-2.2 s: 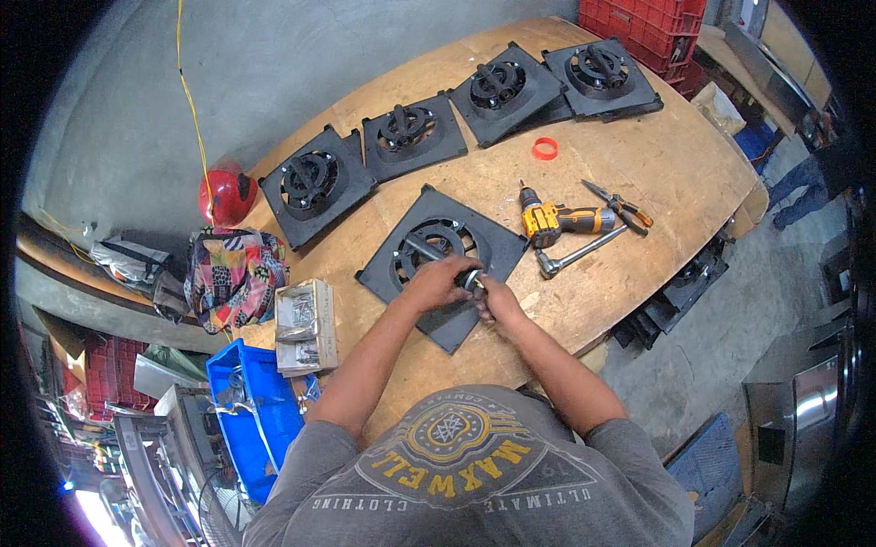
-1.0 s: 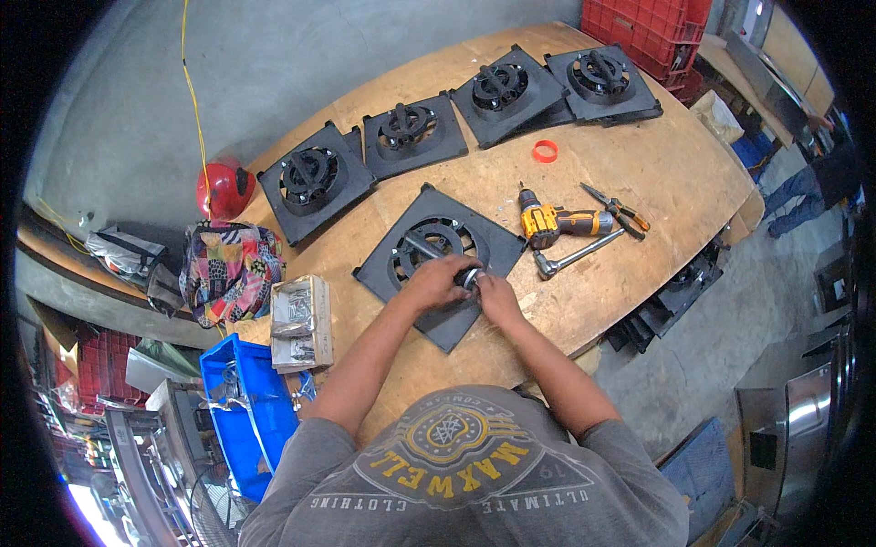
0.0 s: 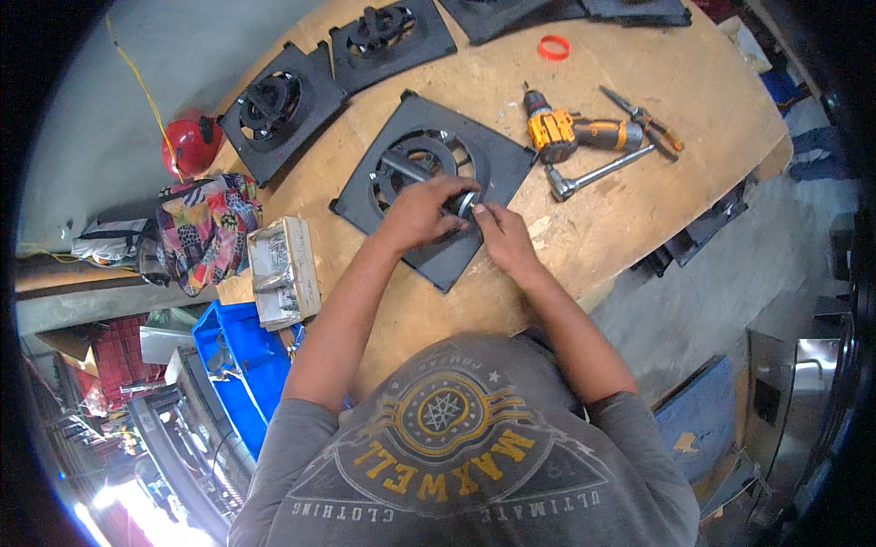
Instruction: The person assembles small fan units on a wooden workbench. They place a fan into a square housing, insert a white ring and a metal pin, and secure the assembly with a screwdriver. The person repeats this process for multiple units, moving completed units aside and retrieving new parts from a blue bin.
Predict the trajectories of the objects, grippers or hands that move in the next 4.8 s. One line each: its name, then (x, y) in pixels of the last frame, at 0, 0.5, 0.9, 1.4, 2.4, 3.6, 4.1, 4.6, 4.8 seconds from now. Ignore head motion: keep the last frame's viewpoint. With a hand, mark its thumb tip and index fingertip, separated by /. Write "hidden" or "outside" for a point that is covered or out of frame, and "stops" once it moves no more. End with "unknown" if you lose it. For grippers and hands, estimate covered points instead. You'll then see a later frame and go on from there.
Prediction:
black square burner housing: (433, 183) (445, 179) (459, 177) stops
left hand: (460, 226)/(472, 186) (458, 226)/(469, 191) (453, 227)/(468, 192) (445, 221)/(468, 187) (443, 222)/(471, 190) (447, 220)/(473, 191) stops
right hand: (477, 208)/(478, 216) (467, 218)/(476, 210) (463, 224)/(473, 208) (462, 229)/(472, 203) (461, 230)/(475, 216) (460, 228)/(476, 215) (470, 211)/(467, 226) (481, 217)/(487, 210) (469, 223)/(477, 215)

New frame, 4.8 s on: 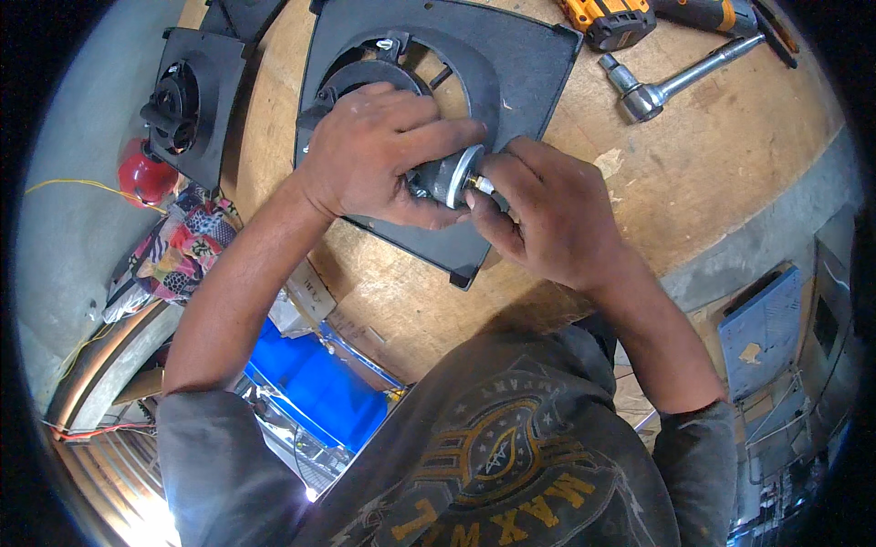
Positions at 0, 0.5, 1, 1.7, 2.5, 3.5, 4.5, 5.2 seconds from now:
black square burner housing: (430, 112) (426, 112) (426, 111) (422, 114) (415, 106) (412, 111) (407, 114) (412, 122)
small brass gas valve: (485, 185) (489, 187) (478, 185) (477, 186) (485, 187) (479, 182) (485, 179) (474, 162)
left hand: (447, 197)/(472, 136) (443, 200)/(472, 138) (444, 201)/(472, 140) (449, 203)/(471, 142) (451, 207)/(471, 145) (449, 207)/(469, 141) (456, 204)/(472, 137) (453, 198)/(469, 118)
right hand: (478, 193)/(488, 175) (477, 185)/(501, 187) (472, 186)/(494, 184) (472, 191)/(491, 188) (482, 185)/(495, 187) (480, 180)/(488, 183) (479, 186)/(497, 174) (470, 159)/(473, 176)

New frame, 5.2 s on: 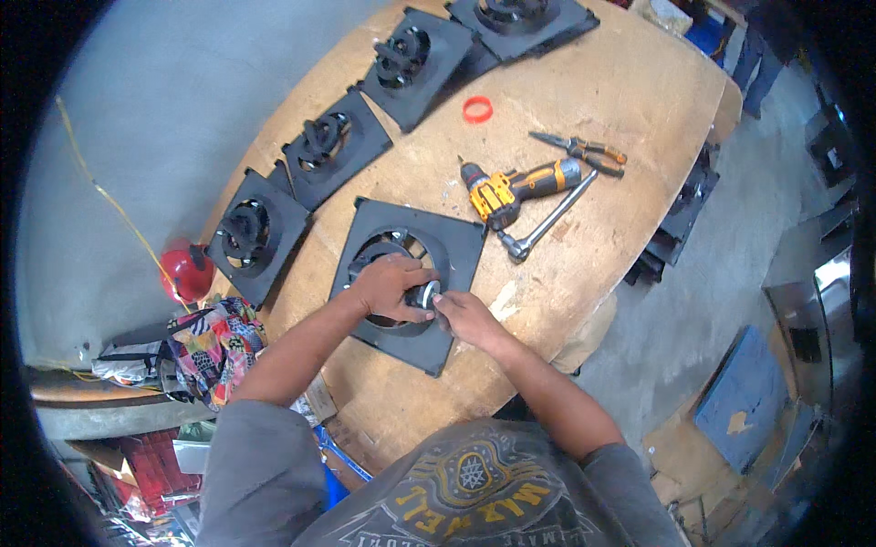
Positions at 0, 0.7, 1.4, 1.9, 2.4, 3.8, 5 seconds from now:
black square burner housing: (407, 276) (423, 323) (638, 396) (717, 294) (691, 200) (688, 200) hidden
left hand: (427, 318)/(435, 276) (394, 448)/(384, 439) (464, 443)/(453, 432) (590, 261)/(577, 242) (609, 244)/(590, 223) (608, 246)/(589, 224) (618, 233)/(599, 207)
right hand: (435, 295)/(438, 310) (425, 330)/(411, 306) (655, 424)/(669, 390) (724, 301)/(725, 286) (684, 194)/(678, 180) (658, 182)/(659, 178) (637, 190)/(640, 167)

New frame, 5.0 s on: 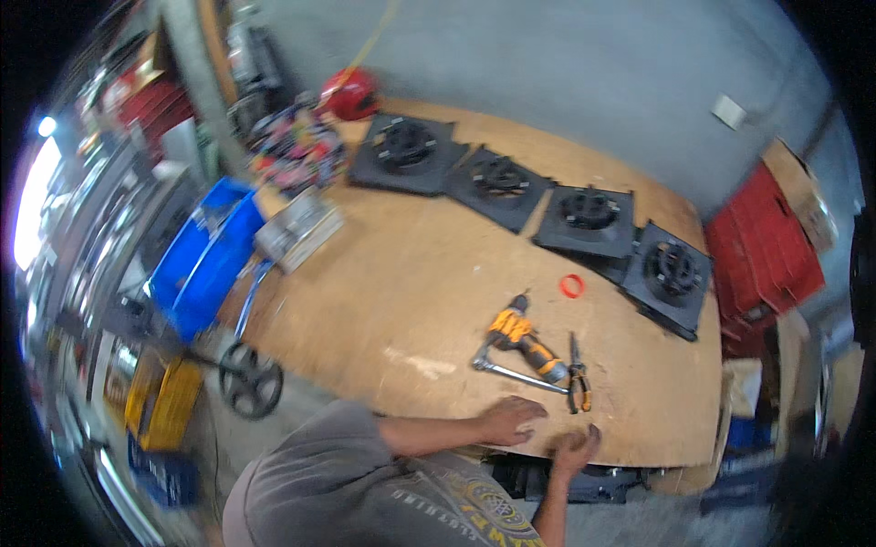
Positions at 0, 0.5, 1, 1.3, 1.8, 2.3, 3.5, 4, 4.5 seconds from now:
black square burner housing: (498, 186) (498, 188) (487, 211) (461, 257) (397, 297) (405, 299) stops
small brass gas valve: hidden hidden hidden hidden hidden (258, 273) (304, 316) (325, 345) (312, 315)
left hand: (531, 431)/(543, 408) (500, 194)/(494, 176) (495, 218)/(486, 200) (467, 274)/(463, 264) (387, 339)/(382, 319) (260, 285)/(261, 280) (298, 310)/(305, 311) (283, 305)/(288, 296) (303, 309)/(311, 310)
right hand: (572, 433)/(592, 427) (538, 426)/(560, 422) (543, 428)/(561, 427) (549, 423)/(565, 420) (555, 415)/(569, 410) (416, 362)/(436, 353) (297, 320)/(308, 308) (315, 346)/(326, 338) (304, 318)/(314, 308)

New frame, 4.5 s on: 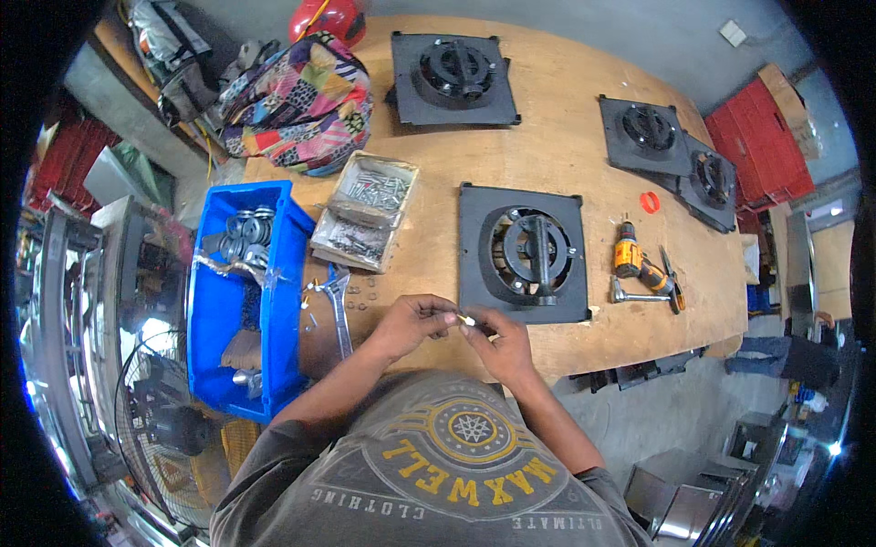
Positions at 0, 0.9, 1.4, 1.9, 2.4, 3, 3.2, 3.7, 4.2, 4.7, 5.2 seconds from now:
small brass gas valve: (471, 323) (554, 330) (559, 319) (554, 320) (550, 335) (541, 317) stops
round silver metal disc: hidden hidden hidden (240, 215) (521, 331) (538, 302) stops
left hand: (451, 320)/(454, 313) (419, 258)/(412, 244) (250, 251)/(250, 240) (245, 221)/(242, 213) (518, 322)/(517, 317) (529, 304)/(527, 298) (534, 303)/(536, 295) (539, 299)/(538, 301) stops
right hand: (465, 331)/(467, 312) (543, 327)/(547, 321) (551, 318)/(555, 310) (545, 319)/(552, 311) (540, 332)/(546, 325) (535, 317)/(541, 309) (533, 316)/(540, 308) (532, 317)/(540, 315) (535, 310)/(531, 314) (533, 310)/(532, 307) (534, 313)/(538, 312)

